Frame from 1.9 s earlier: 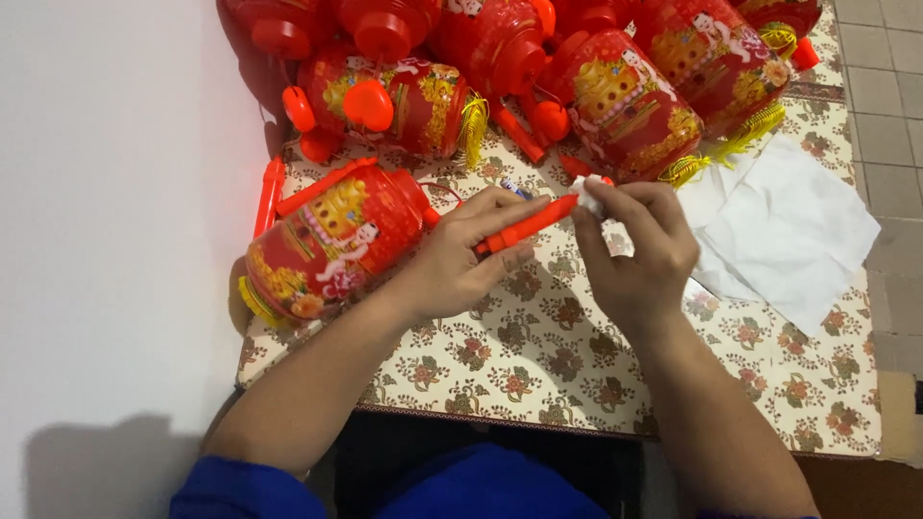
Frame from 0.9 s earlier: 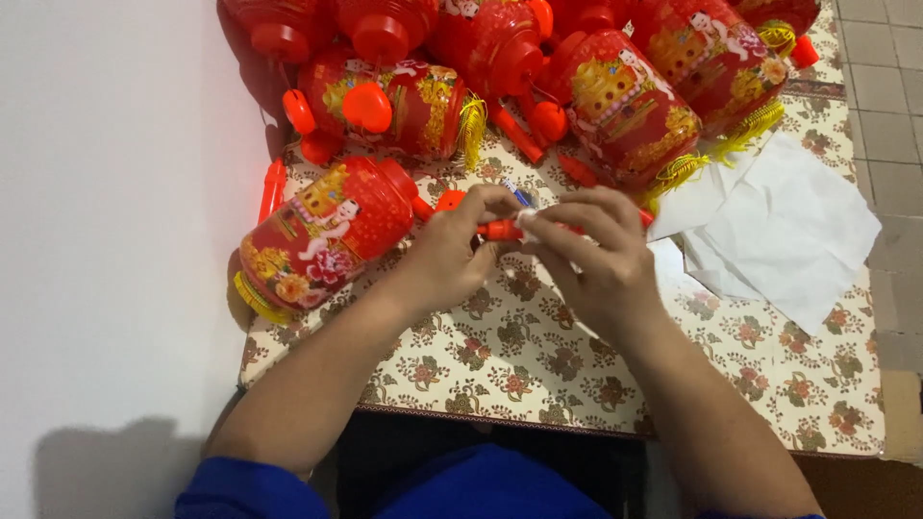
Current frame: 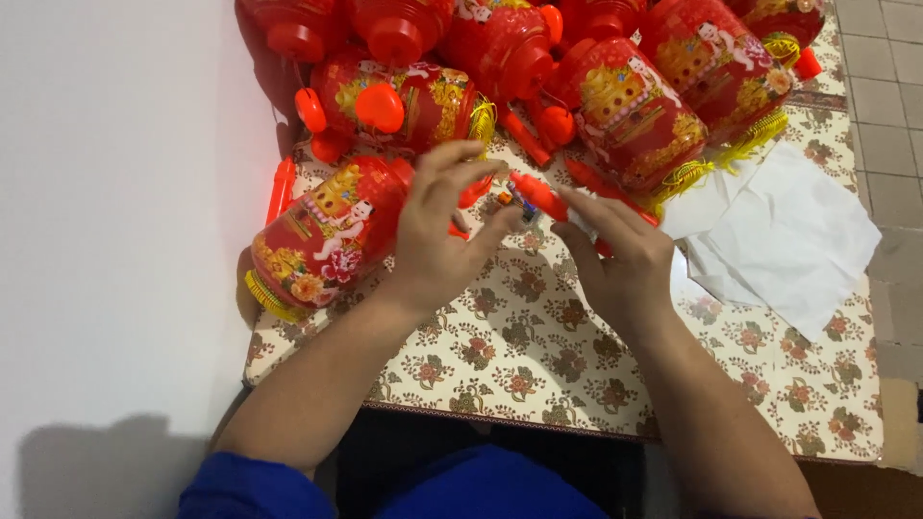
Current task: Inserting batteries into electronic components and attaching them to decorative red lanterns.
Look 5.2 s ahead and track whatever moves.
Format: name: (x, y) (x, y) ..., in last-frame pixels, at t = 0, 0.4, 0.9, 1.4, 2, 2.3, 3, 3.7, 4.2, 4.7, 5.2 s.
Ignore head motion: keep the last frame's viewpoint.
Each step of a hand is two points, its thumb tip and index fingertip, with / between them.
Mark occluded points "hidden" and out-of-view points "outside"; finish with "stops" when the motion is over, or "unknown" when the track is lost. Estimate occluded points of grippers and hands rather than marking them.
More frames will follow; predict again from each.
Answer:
red plastic lantern handle stick: (555, 211) (521, 221) (527, 259) (513, 261) (514, 246) (519, 246) (519, 228) (522, 252) (508, 244) (513, 249) (515, 252)
small crumpled white tissue: (544, 236) (547, 240) (543, 226) (531, 236) (504, 269) (510, 271) (521, 250) (527, 239) (514, 259) (520, 255) (530, 245)
red decorated lantern with yellow tassel: (332, 234) (332, 234) (332, 234) (353, 250) (339, 235) (345, 240) (336, 234) (340, 235) (348, 245) stops
left hand: (520, 209)/(496, 162) (506, 209)/(533, 198) (493, 201)/(539, 210) (501, 205)/(562, 228) (493, 194)/(554, 200) (517, 212)/(554, 204) (493, 193)/(524, 188) (501, 207)/(526, 196) (509, 203)/(548, 201) (507, 211)/(542, 205) (503, 214)/(529, 202)
right hand: (554, 223)/(560, 188) (524, 248)/(537, 219) (550, 236)/(548, 207) (535, 242)/(528, 224) (507, 274)/(495, 263) (512, 274)/(498, 262) (523, 255)/(516, 241) (531, 249)/(525, 233) (514, 265)/(507, 255) (515, 258)/(508, 256) (524, 251)/(520, 245)

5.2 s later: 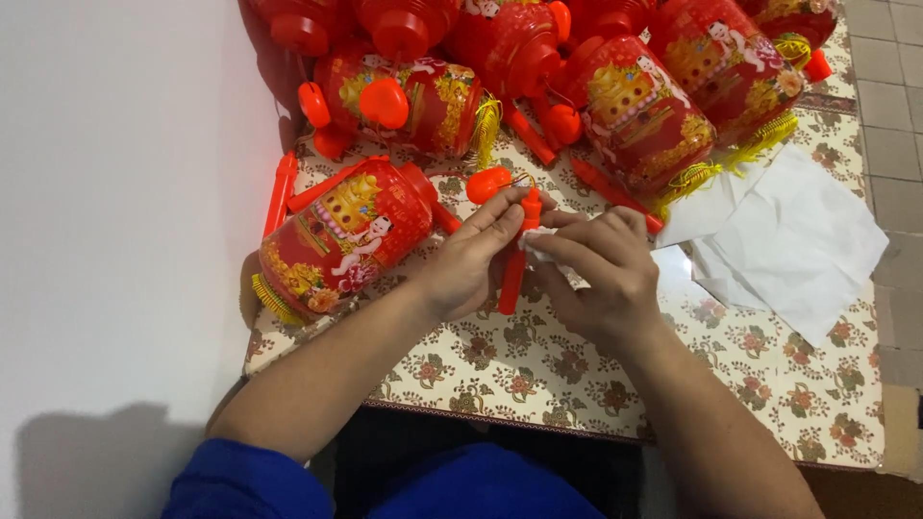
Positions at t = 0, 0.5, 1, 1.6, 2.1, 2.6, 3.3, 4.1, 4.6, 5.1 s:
red plastic lantern handle stick: (521, 249) (531, 235) (541, 226) (545, 235) (541, 230) (545, 229) (549, 226) (540, 237) (536, 244) (548, 227)
small crumpled white tissue: (537, 244) (572, 230) (562, 243) (579, 235) (565, 240) (575, 227) (582, 226) (562, 241) (559, 240) (572, 221)
red decorated lantern with yellow tassel: (346, 238) (357, 243) (362, 246) (363, 241) (358, 231) (363, 240) (365, 254) (361, 245) (365, 247) (362, 234)
left hand: (510, 211)/(536, 199) (533, 233)/(555, 201) (539, 237)/(562, 198) (530, 236)/(561, 204) (542, 248)/(550, 184) (545, 240)/(562, 189) (541, 237)/(572, 213) (559, 261)/(554, 228) (556, 256)/(556, 235) (550, 256)/(562, 221)
right hand: (530, 249)/(526, 243) (568, 233)/(563, 223) (554, 238)/(555, 231) (565, 238)/(571, 234) (556, 238)/(561, 230) (569, 226)/(573, 219) (571, 229)/(578, 218) (560, 242)/(555, 238) (555, 244)/(555, 237) (579, 225)/(574, 219)

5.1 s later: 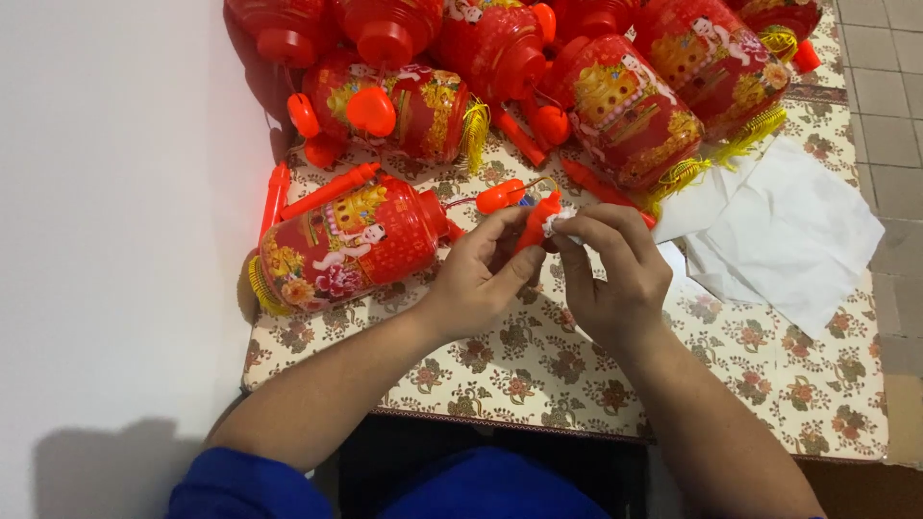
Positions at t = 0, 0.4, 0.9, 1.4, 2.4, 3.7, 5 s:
small crumpled white tissue: (557, 223) (574, 211) (548, 227) (541, 228) (534, 231) (558, 223) (560, 230)
left hand: (537, 260)/(548, 224) (522, 243)/(545, 218) (525, 241)/(543, 227) (527, 250)/(547, 223) (523, 252)/(541, 219) (512, 249)/(538, 216) (522, 245)/(546, 215)
right hand: (564, 228)/(559, 222) (575, 218)/(572, 212) (550, 236)/(547, 227) (551, 240)/(546, 234) (544, 235)/(539, 227) (556, 231)/(556, 222) (566, 220)/(560, 229)

